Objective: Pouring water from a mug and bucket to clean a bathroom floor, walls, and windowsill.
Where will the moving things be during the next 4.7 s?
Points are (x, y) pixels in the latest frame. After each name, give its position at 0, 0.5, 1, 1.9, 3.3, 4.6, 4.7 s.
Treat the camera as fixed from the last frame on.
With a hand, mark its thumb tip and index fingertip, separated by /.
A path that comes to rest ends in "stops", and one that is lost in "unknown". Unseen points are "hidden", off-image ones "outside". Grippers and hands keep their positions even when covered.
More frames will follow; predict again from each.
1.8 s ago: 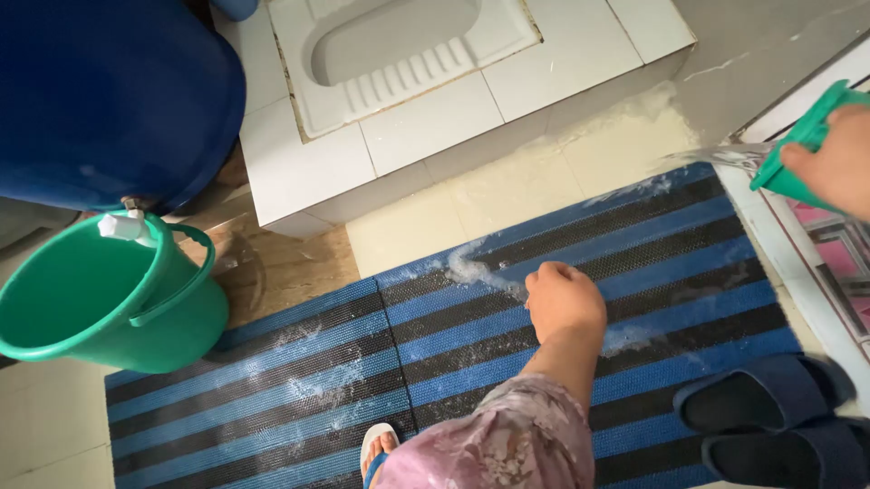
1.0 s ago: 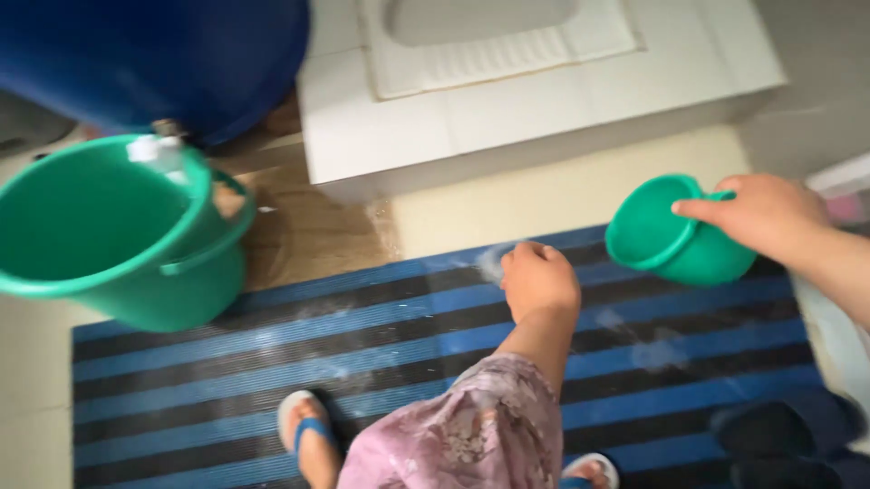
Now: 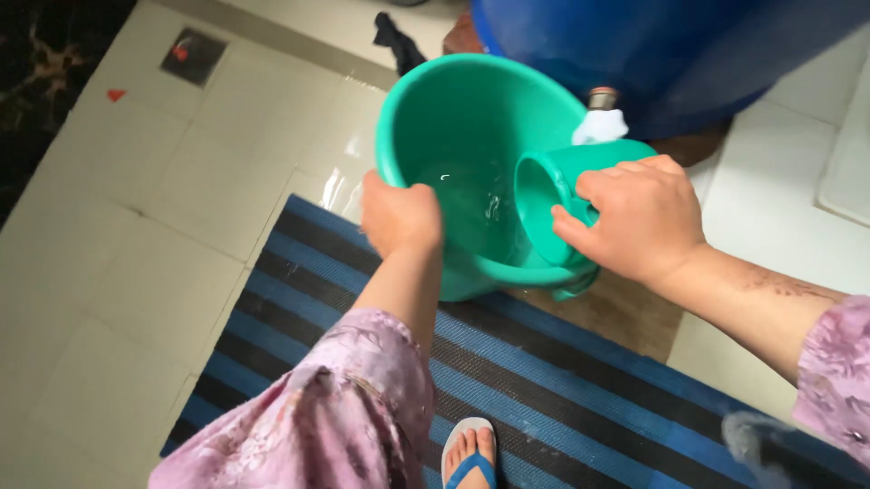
green plastic mug: (571, 197) (514, 187) (542, 187) (630, 187) outside outside outside
green plastic bucket: (483, 177) (479, 160) (472, 155) (484, 182) (585, 291) hidden hidden
left hand: (402, 193)/(380, 183) (429, 190)/(393, 171) (433, 181)/(396, 164) (418, 207)/(355, 160) outside/(821, 442) outside outside
right hand: (555, 215)/(592, 212) (503, 235)/(511, 219) (515, 239)/(518, 233) (682, 239)/(695, 244) outside unknown

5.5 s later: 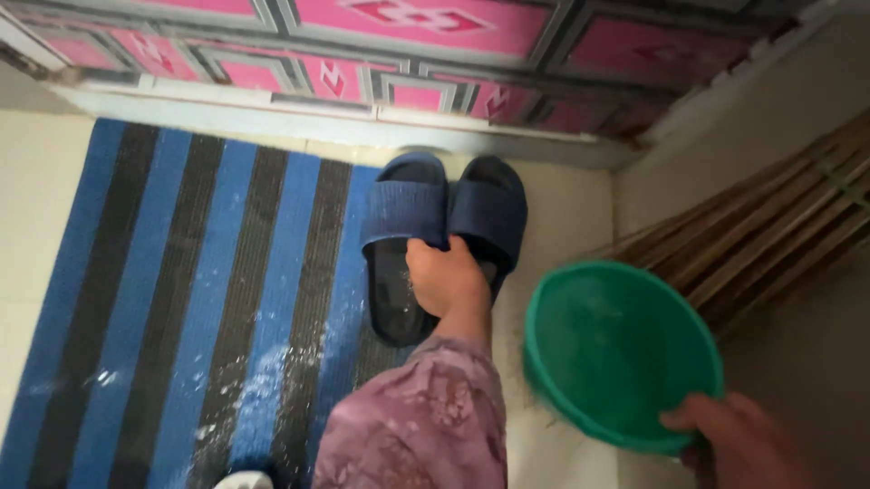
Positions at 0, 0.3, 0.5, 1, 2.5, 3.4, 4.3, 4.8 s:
green plastic mug: (621, 356) (759, 342) (575, 467) (555, 345) (561, 345) (604, 368) (626, 363) (627, 335)
pair of navy slide sandals: (444, 238) outside outside outside outside outside hidden hidden
left hand: (454, 235)/(431, 248) outside outside outside (507, 393)/(511, 397) (540, 350)/(538, 357) (564, 353)/(567, 361) (574, 336)/(578, 348)
right hand: (683, 402)/(685, 415) (718, 391)/(708, 394) (528, 449)/(518, 442) (575, 296)/(573, 298) (556, 334)/(569, 337) (600, 354)/(621, 377) (629, 364)/(637, 372) (661, 317)/(652, 332)

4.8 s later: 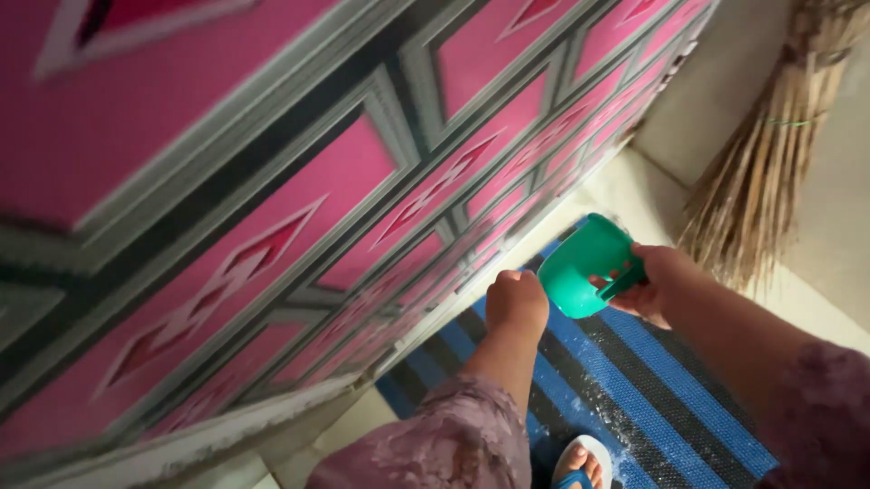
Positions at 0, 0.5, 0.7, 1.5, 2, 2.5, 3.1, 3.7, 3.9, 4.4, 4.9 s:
green plastic mug: (587, 265) (667, 288) (666, 295) (680, 361) (680, 320) (715, 372) outside outside outside outside outside
straw stick broom: (768, 156) (768, 156) (768, 156) (726, 146) (703, 123) (601, 126) stops
left hand: (523, 271)/(525, 284) (788, 133)/(707, 97) (820, 115)/(730, 74) (815, 80)/(759, 34) (762, 171)/(702, 153) (681, 278)/(662, 268) (770, 365)/(751, 358) outside outside outside outside
right hand: (636, 246)/(619, 263) (658, 311)/(644, 314) (662, 325)/(650, 326) (693, 393)/(676, 399) (721, 350)/(698, 352) (763, 432)/(732, 412) outside outside outside outside outside

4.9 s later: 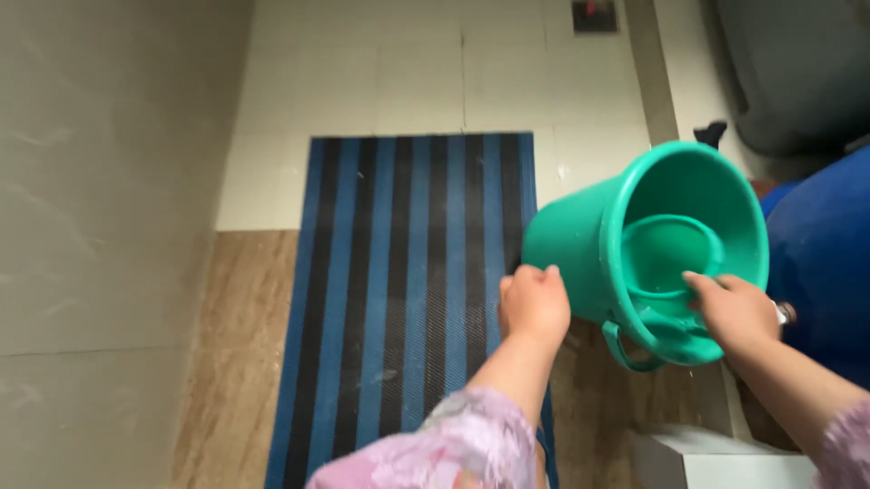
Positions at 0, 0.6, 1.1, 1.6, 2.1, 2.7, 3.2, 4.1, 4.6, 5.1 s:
green plastic mug: (669, 261) (666, 222) (666, 233) (665, 244) (756, 228) (453, 284) outside (303, 456) outside (311, 435)
green plastic bucket: (652, 255) (672, 229) (675, 249) (670, 252) (623, 181) stops
left hand: (554, 267)/(543, 279) (667, 159)/(612, 162) (658, 165)/(612, 162) (651, 169)/(601, 164) (504, 242)/(504, 253) (323, 349)/(335, 348) outside outside outside outside
right hand: (700, 280)/(703, 303) (640, 244)/(653, 247) (636, 259)/(636, 256) (676, 265)/(680, 269) (825, 261)/(825, 262) (505, 298)/(507, 298) outside (319, 448)/(331, 443) (302, 474)/(316, 475) (316, 411)/(329, 423)

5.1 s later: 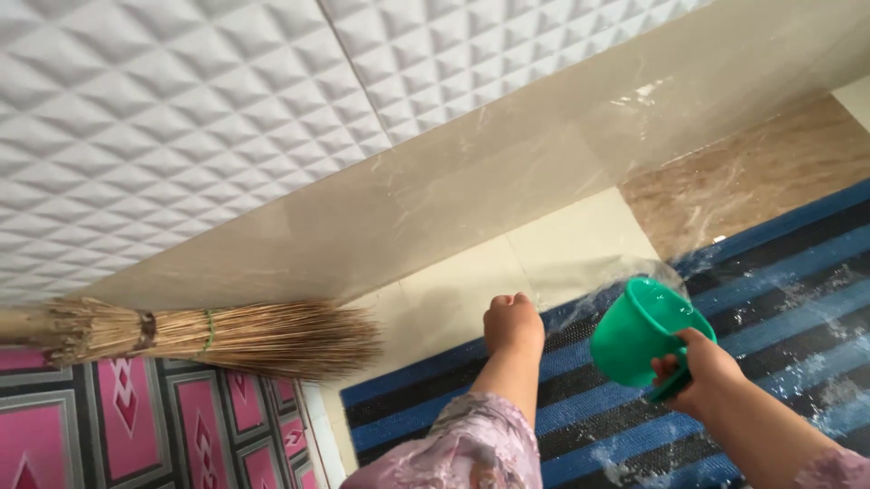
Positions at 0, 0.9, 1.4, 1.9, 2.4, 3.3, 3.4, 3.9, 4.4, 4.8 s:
green plastic mug: (647, 334) (652, 307) (801, 277) (763, 285) (807, 278) outside outside outside outside outside
left hand: (518, 294)/(513, 302) (577, 269)/(572, 280) (664, 263)/(654, 277) (700, 263)/(682, 271) (715, 234)/(696, 241) outside outside outside outside outside
right hand: (679, 332)/(675, 348) (690, 277)/(686, 291) (835, 289)/(827, 300) (793, 292)/(775, 315) (847, 286)/(820, 294) outside outside outside outside outside

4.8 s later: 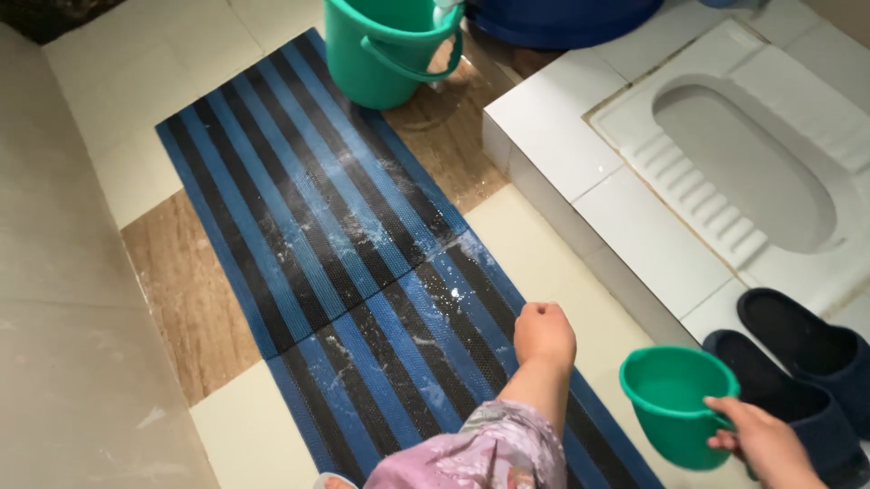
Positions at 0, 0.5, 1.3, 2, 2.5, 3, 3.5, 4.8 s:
green plastic mug: (680, 403) (609, 311) (467, 212) (362, 150) (444, 32) (445, 45) (456, 58) (447, 59)
green plastic bucket: (389, 49) (389, 49) (389, 49) (389, 49) (389, 49) (467, 96) (491, 83) (485, 90)
left hand: (549, 304)/(549, 310) (495, 284)/(499, 292) (417, 221)/(425, 228) (329, 208)/(338, 217) (362, 127)/(369, 139) (392, 40)/(387, 58) (409, 5)/(390, 11) outside/(387, 9)
right hand: (716, 402)/(709, 414) (595, 259)/(603, 281) (481, 185)/(496, 200) (381, 143)/(390, 155) (467, 25)/(474, 43) (458, 44)/(481, 56) (446, 73)/(458, 77) (459, 66)/(464, 67)

